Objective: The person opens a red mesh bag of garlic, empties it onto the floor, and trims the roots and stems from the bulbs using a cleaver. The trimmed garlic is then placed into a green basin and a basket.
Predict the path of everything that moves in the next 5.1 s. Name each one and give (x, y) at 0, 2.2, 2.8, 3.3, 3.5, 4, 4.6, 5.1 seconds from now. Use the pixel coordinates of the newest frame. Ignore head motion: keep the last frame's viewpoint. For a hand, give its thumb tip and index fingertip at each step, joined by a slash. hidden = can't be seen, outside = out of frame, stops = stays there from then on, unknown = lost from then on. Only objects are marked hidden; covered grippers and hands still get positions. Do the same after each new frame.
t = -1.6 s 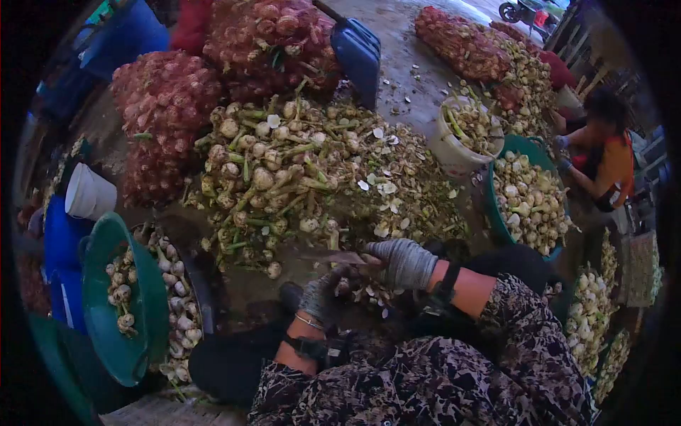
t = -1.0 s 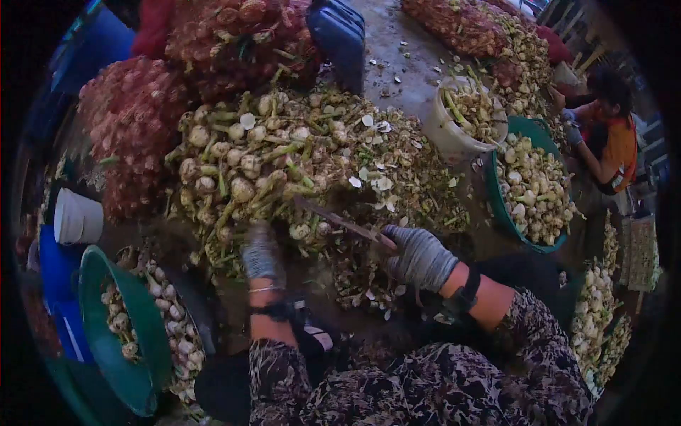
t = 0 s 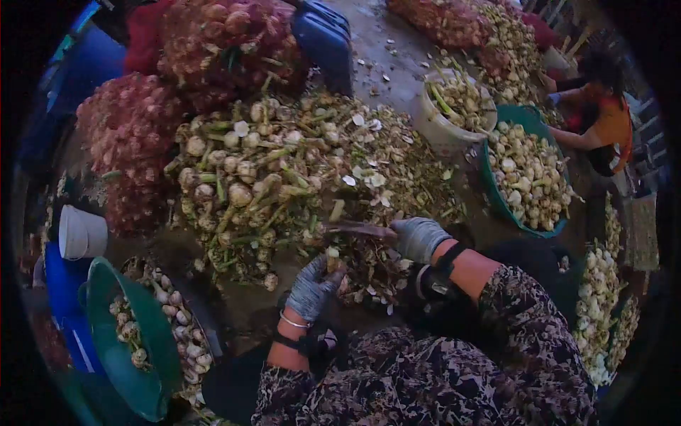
cleaver: (359, 230) (342, 181) (342, 203) (328, 215) (313, 256) (316, 302) (340, 208) (309, 278)
garlic bulb: hidden hidden hidden (304, 225) (310, 240) (322, 266) (333, 268) (253, 304)
left hand: (342, 270)/(341, 261) (277, 234)/(279, 226) (328, 223)/(328, 213) (281, 221)/(325, 212) (310, 258)/(334, 238) (293, 269)/(315, 257) (358, 279)/(325, 243) (340, 275)/(345, 266)
right hand: (386, 248)/(390, 235) (371, 218)/(378, 208) (376, 225)/(382, 220) (361, 245)/(365, 236) (361, 268)/(366, 253) (375, 295)/(369, 281) (364, 249)/(356, 239) (355, 290)/(352, 267)

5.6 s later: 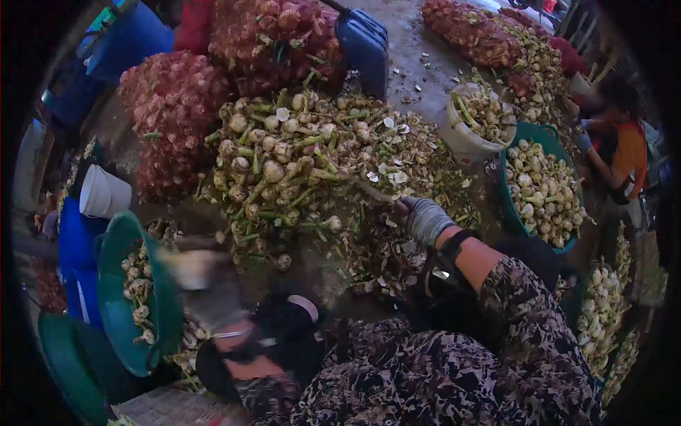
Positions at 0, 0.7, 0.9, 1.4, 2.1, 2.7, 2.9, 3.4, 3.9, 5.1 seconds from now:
cleaver: (375, 194) (353, 196) (343, 210) (323, 248) (388, 184) (331, 232) (375, 206) (368, 192) (323, 194) (367, 209)
garlic bulb: (334, 224) (337, 215) (342, 208) (334, 227) (339, 225) (313, 237) (300, 244) hidden hidden hidden
large garlic bulb: (273, 171) (273, 171) (273, 171) (273, 171) (273, 171) (273, 171) (273, 171) (273, 171) (279, 195) (340, 245)
left hand: (211, 252)/(216, 232) (338, 227)/(336, 219) (345, 230)/(350, 219) (320, 240)/(335, 229) (359, 243)/(338, 217) (355, 245)/(357, 237) (282, 242)/(286, 226) (267, 190)/(254, 180) (294, 201)/(291, 187) (322, 246)/(344, 226)
right hand: (398, 215)/(399, 211) (377, 214)/(385, 211) (377, 219)/(382, 215) (376, 251)/(371, 242) (397, 214)/(399, 206) (370, 251)/(369, 231) (400, 233)/(394, 218) (378, 214)/(386, 210) (363, 215)/(369, 208) (402, 222)/(405, 221)

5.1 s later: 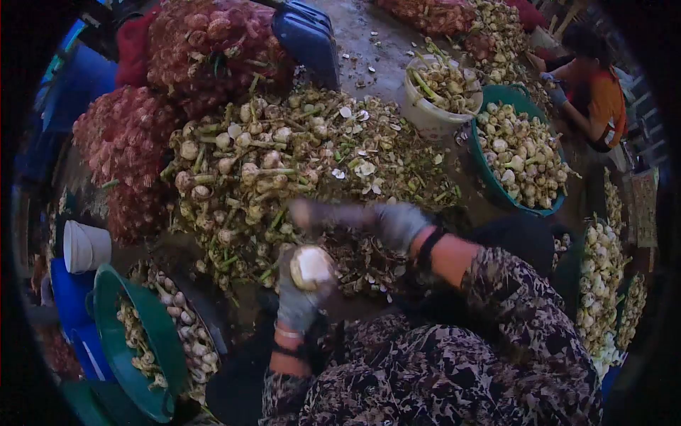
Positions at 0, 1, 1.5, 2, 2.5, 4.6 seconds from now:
cleaver: (335, 215) (290, 268) (346, 229) (317, 206) (301, 217) (354, 186)
large garlic bulb: (311, 267) (321, 283) (231, 309) hidden hidden hidden
garlic bulb: (253, 213) (253, 213) (253, 213) (253, 225) (252, 238) (224, 290)
left hand: (292, 273)/(311, 246) (297, 260)/(319, 258) (207, 292)/(220, 270) (247, 204)/(246, 210) (232, 227)/(242, 216) (222, 303)/(222, 273)
right hand: (374, 223)/(377, 220) (343, 272)/(342, 263) (362, 243)/(363, 238) (343, 232)/(350, 222) (334, 234)/(338, 222) (386, 207)/(383, 198)

